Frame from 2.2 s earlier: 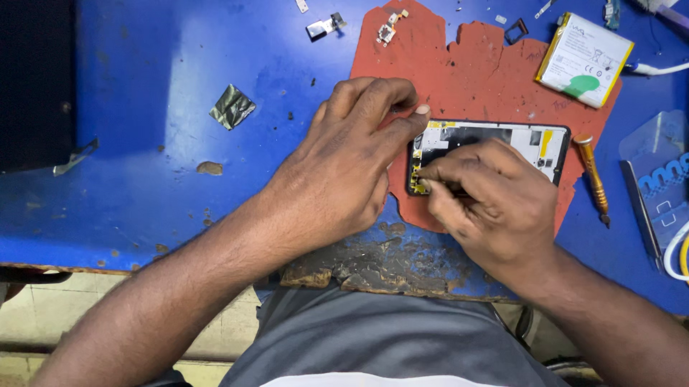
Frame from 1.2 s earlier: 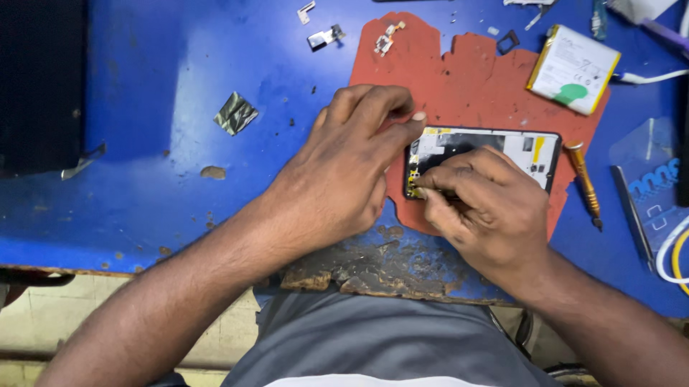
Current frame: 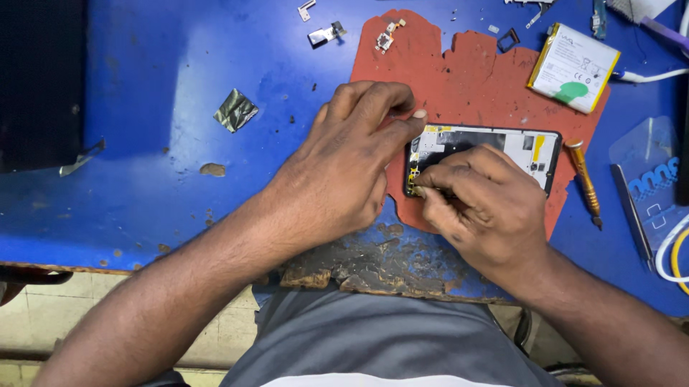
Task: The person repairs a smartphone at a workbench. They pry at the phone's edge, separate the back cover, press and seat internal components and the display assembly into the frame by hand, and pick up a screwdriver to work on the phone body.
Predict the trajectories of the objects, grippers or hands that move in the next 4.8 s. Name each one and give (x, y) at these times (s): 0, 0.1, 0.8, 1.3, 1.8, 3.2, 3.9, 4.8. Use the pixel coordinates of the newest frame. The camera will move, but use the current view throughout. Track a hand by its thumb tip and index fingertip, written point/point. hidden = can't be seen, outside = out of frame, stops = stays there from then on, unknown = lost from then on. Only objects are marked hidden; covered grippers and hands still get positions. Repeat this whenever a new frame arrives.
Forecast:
opened smartphone frame: (484, 161) (484, 161) (482, 161) (484, 161) (484, 161) (501, 165) (484, 176) (474, 163)
small metal blade: (415, 189) (413, 191) (412, 192) (413, 196) (413, 194) (473, 158) (439, 158) (423, 147)
left hand: (373, 167)/(417, 119) (373, 167)/(417, 119) (373, 167)/(415, 119) (373, 166)/(419, 118) (373, 166)/(418, 118) (397, 191)/(414, 173) (406, 217)/(417, 129) (403, 200)/(404, 191)
right hand: (425, 194)/(430, 180) (423, 195)/(427, 182) (423, 196)/(427, 183) (425, 199)/(428, 187) (426, 199)/(426, 185) (485, 165)/(492, 158) (462, 165)/(462, 150) (435, 154)/(439, 139)

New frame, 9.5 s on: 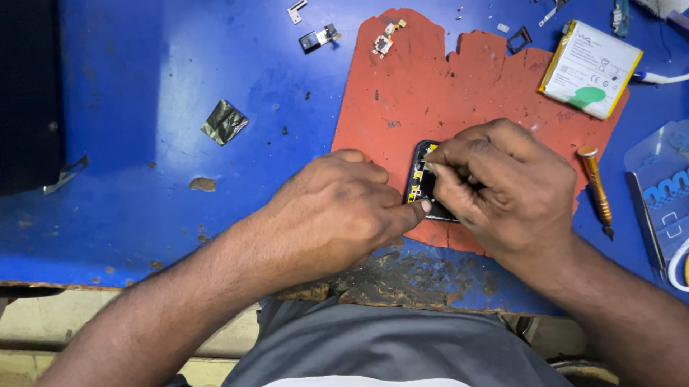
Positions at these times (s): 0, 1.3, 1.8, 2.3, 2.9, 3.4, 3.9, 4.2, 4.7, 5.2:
opened smartphone frame: (480, 186) (484, 187) (483, 186) (499, 192) (489, 191) (484, 189) stops
small metal blade: (424, 160) (428, 160) (428, 154) (440, 152) (433, 158) (430, 152) stops
right hand: (439, 168)/(445, 153) (444, 167)/(447, 151) (443, 162)/(449, 146) (454, 163)/(457, 145) (446, 166)/(449, 149) (444, 162)/(450, 148) (444, 155)/(451, 144) (439, 156)/(449, 148) stops

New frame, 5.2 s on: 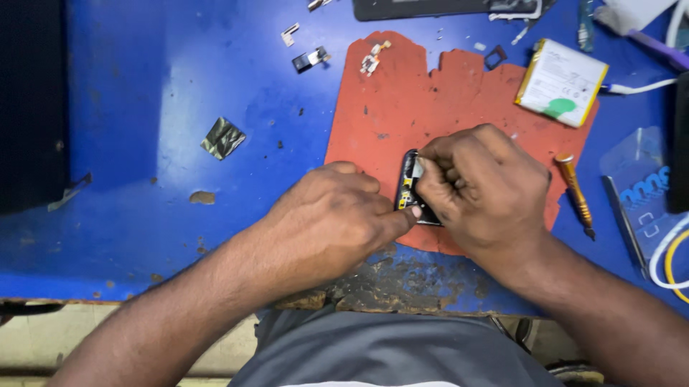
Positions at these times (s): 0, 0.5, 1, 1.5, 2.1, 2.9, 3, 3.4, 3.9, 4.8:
opened smartphone frame: (466, 193) (479, 195) (476, 203) (496, 222) (516, 212) (511, 213) (510, 214) (499, 208) (496, 206) (505, 210)
small metal blade: (418, 157) (424, 158) (448, 198) (474, 242) (474, 236) (475, 228) stops
left hand: (380, 240)/(401, 217) (377, 244)/(397, 227) (377, 248)/(404, 227) (424, 185)/(416, 171) (448, 189)/(449, 175) (437, 180)/(442, 163) (438, 176)/(444, 159) (429, 171)/(430, 149) (421, 149)/(411, 140) (438, 182)/(440, 171)
right hand: (423, 161)/(435, 156) (429, 167)/(440, 162) (468, 176)/(482, 170) (478, 247)/(489, 231) (490, 240)/(498, 230) (486, 239)/(493, 226) (485, 238)/(491, 225) (481, 235)/(484, 221) (478, 236)/(484, 222) (484, 238)/(486, 223)

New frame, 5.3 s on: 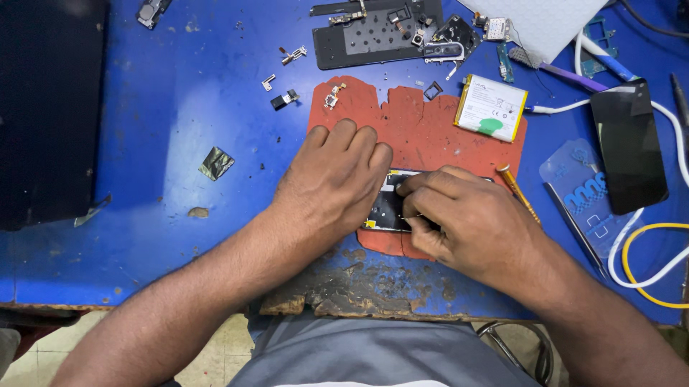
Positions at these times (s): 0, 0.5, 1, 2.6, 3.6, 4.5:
opened smartphone frame: (426, 202) (424, 202) (424, 199) (362, 221) (375, 234) (415, 205)
small metal blade: (408, 218) (406, 217) (477, 128) hidden hidden hidden
left hand: (373, 180)/(366, 167) (367, 162)/(352, 157) (377, 248)/(385, 158) (363, 260)/(367, 181) (366, 254)/(375, 149) (390, 235)/(392, 116)
right hand: (413, 227)/(414, 214) (413, 226)/(414, 213) (496, 120)/(501, 120) (349, 199)/(344, 130) (420, 182)/(442, 154) (432, 168)/(460, 140)

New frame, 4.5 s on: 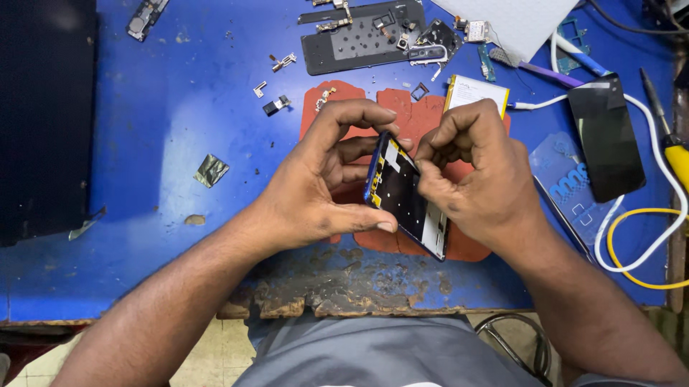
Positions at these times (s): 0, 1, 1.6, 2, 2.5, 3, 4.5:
left hand: (387, 229)/(383, 114) (389, 232)/(383, 116) (389, 236)/(382, 121) stops
right hand: (424, 163)/(449, 135) (424, 167)/(444, 143) (420, 174)/(435, 151) (419, 173)/(440, 151) (420, 175)/(445, 152) (427, 172)/(449, 151) (423, 170)/(445, 145)

